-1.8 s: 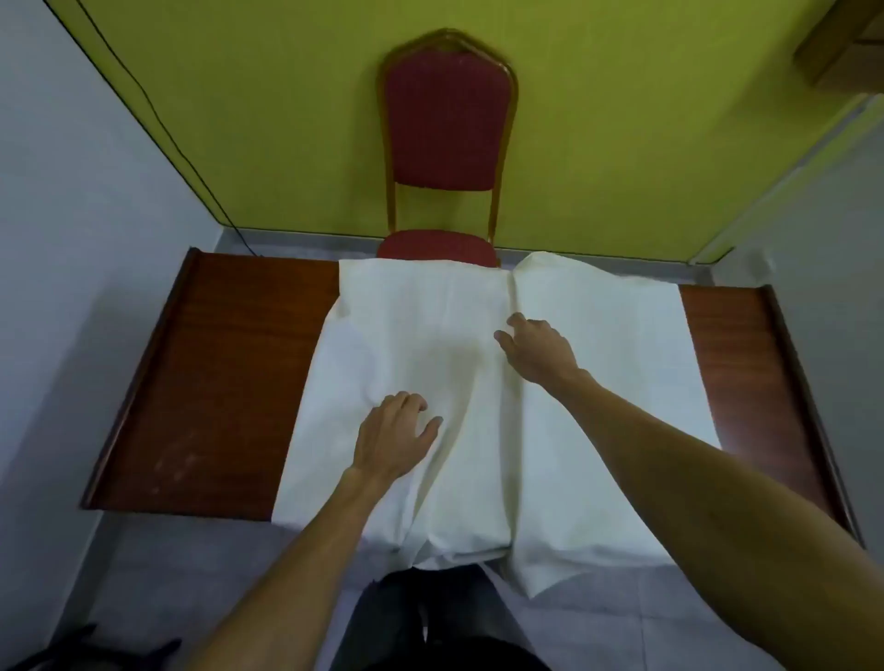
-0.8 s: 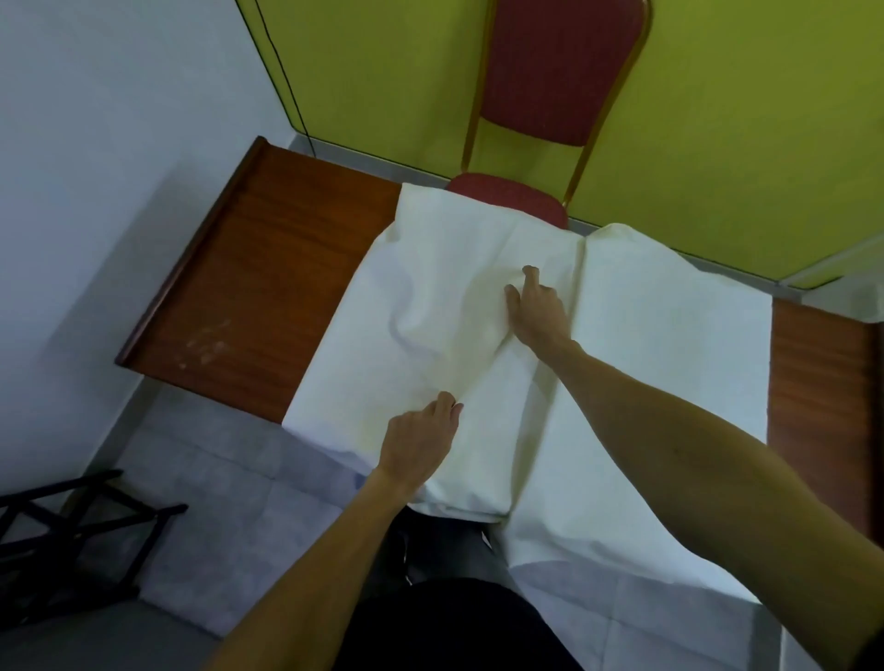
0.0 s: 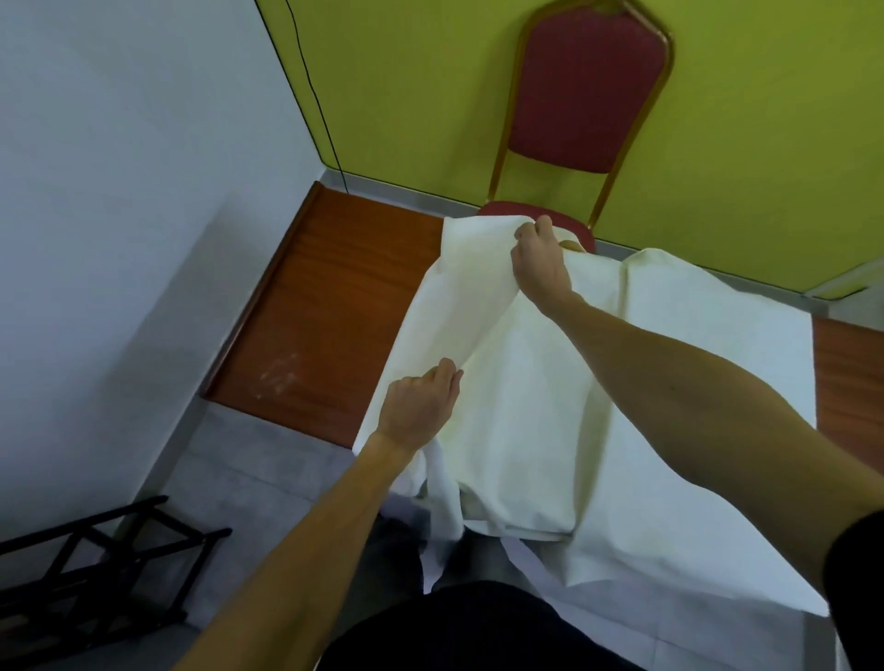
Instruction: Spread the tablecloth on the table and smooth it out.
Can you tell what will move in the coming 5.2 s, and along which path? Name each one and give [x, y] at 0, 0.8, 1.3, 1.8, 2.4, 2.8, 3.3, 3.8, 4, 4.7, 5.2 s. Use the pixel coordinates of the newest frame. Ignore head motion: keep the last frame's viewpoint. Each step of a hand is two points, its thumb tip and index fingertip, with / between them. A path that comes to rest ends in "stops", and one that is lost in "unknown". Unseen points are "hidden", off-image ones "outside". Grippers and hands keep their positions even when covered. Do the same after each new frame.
cream tablecloth: [594, 412] [478, 360] [512, 359] [535, 372] [501, 347] [499, 352] [499, 334] [450, 283] [427, 276] [356, 267] [354, 277]
left hand: [457, 372]/[441, 380] [318, 357]/[311, 363] [346, 327]/[346, 308] [400, 296]/[418, 265] [370, 304]/[402, 293] [361, 296]/[401, 296] [373, 275]/[405, 282] [349, 233]/[374, 245] [320, 229]/[345, 241] [250, 224]/[276, 231] [242, 223]/[270, 232]
right hand: [533, 248]/[526, 244] [386, 240]/[390, 241] [399, 267]/[409, 241] [434, 322]/[462, 313] [383, 332]/[432, 339] [335, 360]/[390, 386] [347, 375]/[382, 388] [309, 341]/[340, 363] [279, 336]/[310, 353] [221, 326]/[253, 339] [211, 320]/[242, 339]

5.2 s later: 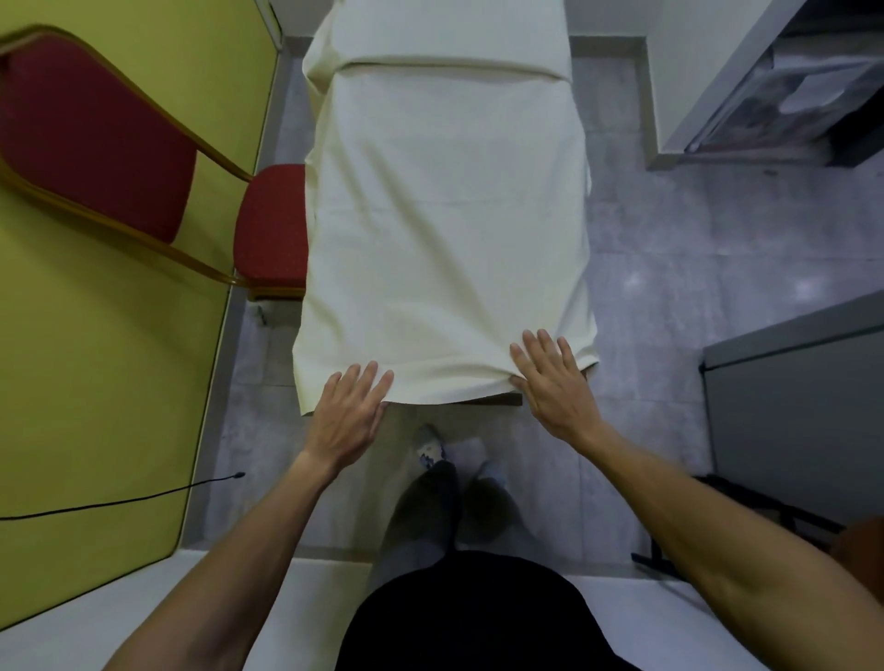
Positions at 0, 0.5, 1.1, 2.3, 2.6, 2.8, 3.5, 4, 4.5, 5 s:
cream tablecloth: [447, 187] [451, 177] [463, 183] [459, 180] [456, 178] [458, 181] [458, 202] [431, 193] [412, 196] [412, 204]
left hand: [384, 402]/[381, 378] [460, 345]/[447, 299] [531, 366]/[533, 345] [533, 363]/[526, 323] [534, 359]/[533, 345] [537, 369]/[536, 355] [462, 372]/[452, 332] [338, 366]/[324, 319] [329, 364]/[327, 329] [322, 378]/[322, 341]
right hand: [517, 376]/[519, 349] [547, 320]/[577, 285] [587, 318]/[583, 319] [573, 313]/[598, 296] [586, 315]/[592, 301] [590, 328]/[593, 314] [539, 308]/[570, 278] [401, 358]/[409, 307] [405, 360]/[405, 334] [405, 372]/[405, 345]

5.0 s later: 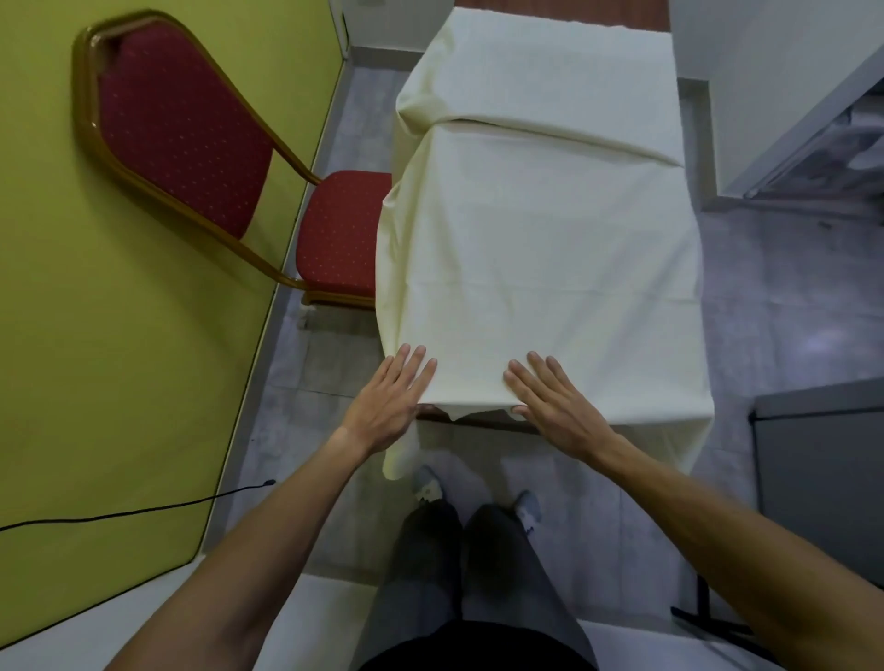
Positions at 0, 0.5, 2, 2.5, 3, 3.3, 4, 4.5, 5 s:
left hand: [427, 401]/[426, 360] [402, 416]/[368, 374] [486, 391]/[481, 342] [478, 398]/[475, 354] [496, 344]/[476, 301] [539, 296]/[526, 265] [468, 270]/[450, 236] [512, 242]/[504, 212] [561, 239]/[539, 211]
right hand: [517, 403]/[513, 373] [428, 416]/[420, 363] [598, 401]/[599, 362] [599, 420]/[600, 378] [632, 340]/[652, 307] [552, 294]/[564, 265] [618, 276]/[644, 252] [606, 243]/[623, 219] [637, 250]/[659, 226]

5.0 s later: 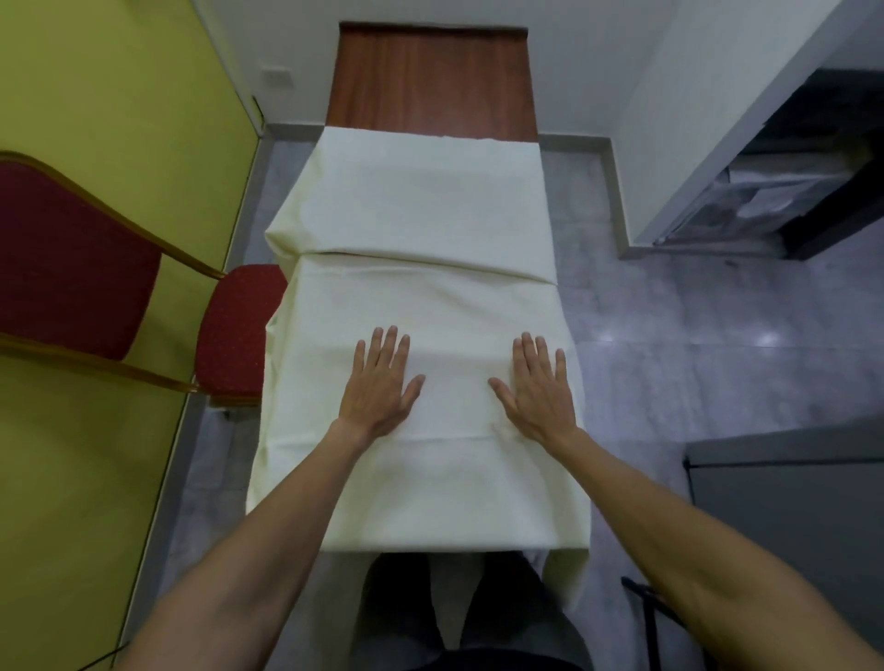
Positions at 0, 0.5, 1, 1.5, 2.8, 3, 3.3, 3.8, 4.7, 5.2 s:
left hand: [417, 377]/[400, 342] [494, 440]/[448, 421] [542, 491]/[509, 490] [542, 479]/[499, 483] [512, 218]/[481, 237] [512, 190]/[486, 214] [511, 178]/[497, 216] [502, 194]/[495, 224] [506, 181]/[496, 213] [502, 181]/[506, 220]
right hand: [496, 379]/[522, 345] [566, 411]/[559, 365] [557, 488]/[527, 458] [559, 357]/[522, 334] [480, 158]/[454, 153] [468, 144]/[439, 142] [458, 160]/[419, 165] [456, 184]/[435, 197] [459, 149]/[428, 164] [439, 148]/[411, 175]

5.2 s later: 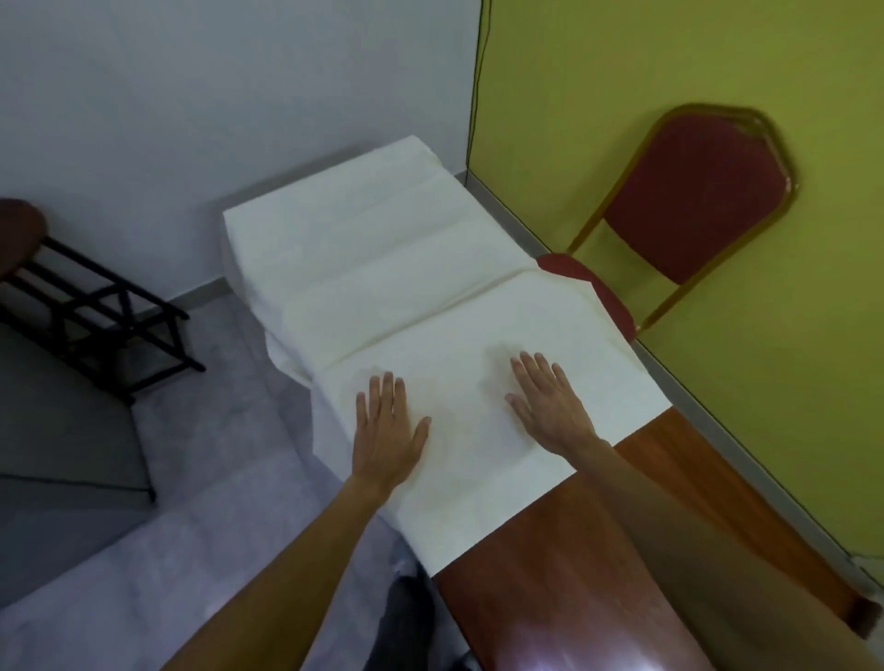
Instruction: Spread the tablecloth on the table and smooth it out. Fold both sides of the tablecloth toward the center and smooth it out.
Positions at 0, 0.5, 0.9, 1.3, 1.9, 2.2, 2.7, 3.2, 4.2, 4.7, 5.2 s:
cream tablecloth: [428, 339] [439, 349] [432, 348] [432, 338] [441, 348] [442, 352] [439, 342] [434, 340] [439, 333] [450, 333] [451, 341]
left hand: [423, 418]/[394, 387] [380, 363]/[355, 345] [363, 360]/[358, 354] [371, 383]/[373, 383] [455, 538]/[453, 540] [483, 581]/[480, 587] [422, 464]/[422, 476] [416, 452]/[412, 456] [524, 504]/[476, 482] [524, 521]/[489, 492] [523, 531]/[497, 500]
right hand: [511, 392]/[517, 359] [483, 313]/[487, 292] [496, 310]/[490, 301] [526, 317]/[523, 316] [646, 417]/[634, 416] [668, 458]/[653, 452] [586, 381]/[576, 373] [547, 378]/[553, 355] [597, 450]/[605, 405] [623, 451]/[606, 424] [629, 470]/[614, 440]

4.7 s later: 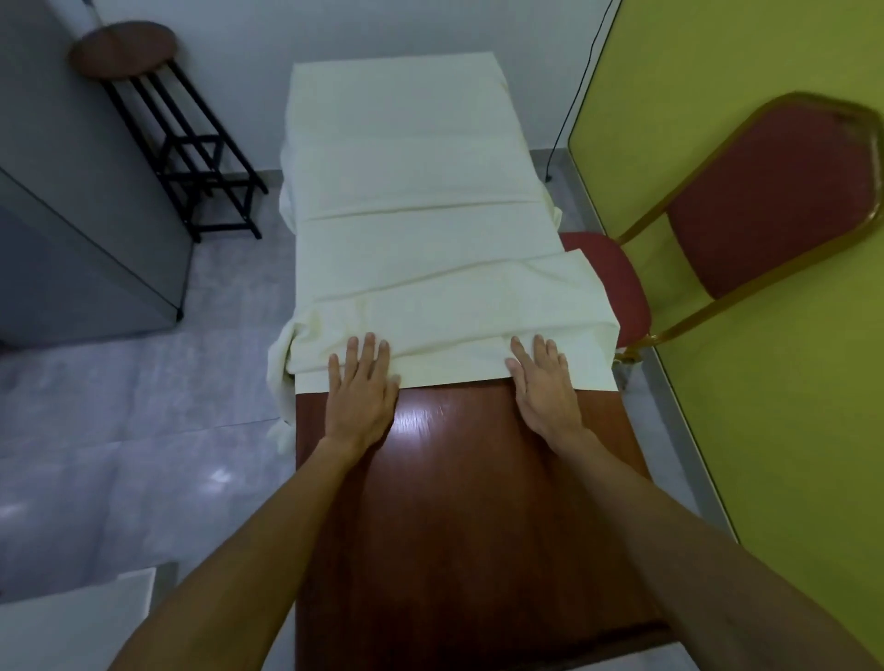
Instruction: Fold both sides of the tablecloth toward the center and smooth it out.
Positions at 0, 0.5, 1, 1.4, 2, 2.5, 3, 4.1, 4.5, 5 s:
cream tablecloth: [435, 232] [426, 244] [422, 280] [417, 338] [445, 353] [453, 357] [462, 379] [474, 421] [464, 394] [472, 405]
left hand: [393, 377]/[380, 345] [385, 381]/[381, 353] [383, 478]/[396, 437] [376, 584]/[393, 554] [383, 620]/[357, 571] [343, 536]/[295, 517] [338, 561]/[318, 540] outside/[371, 630] outside/[476, 600] outside/[493, 637]
right hand: [516, 358]/[520, 339] [513, 378]/[519, 354] [544, 441]/[544, 408] [554, 571]/[551, 518] [591, 554]/[616, 514] [601, 482]/[628, 447] [614, 490]/[617, 463] [638, 606]/[667, 555] [545, 608]/[538, 556] outside/[555, 650]

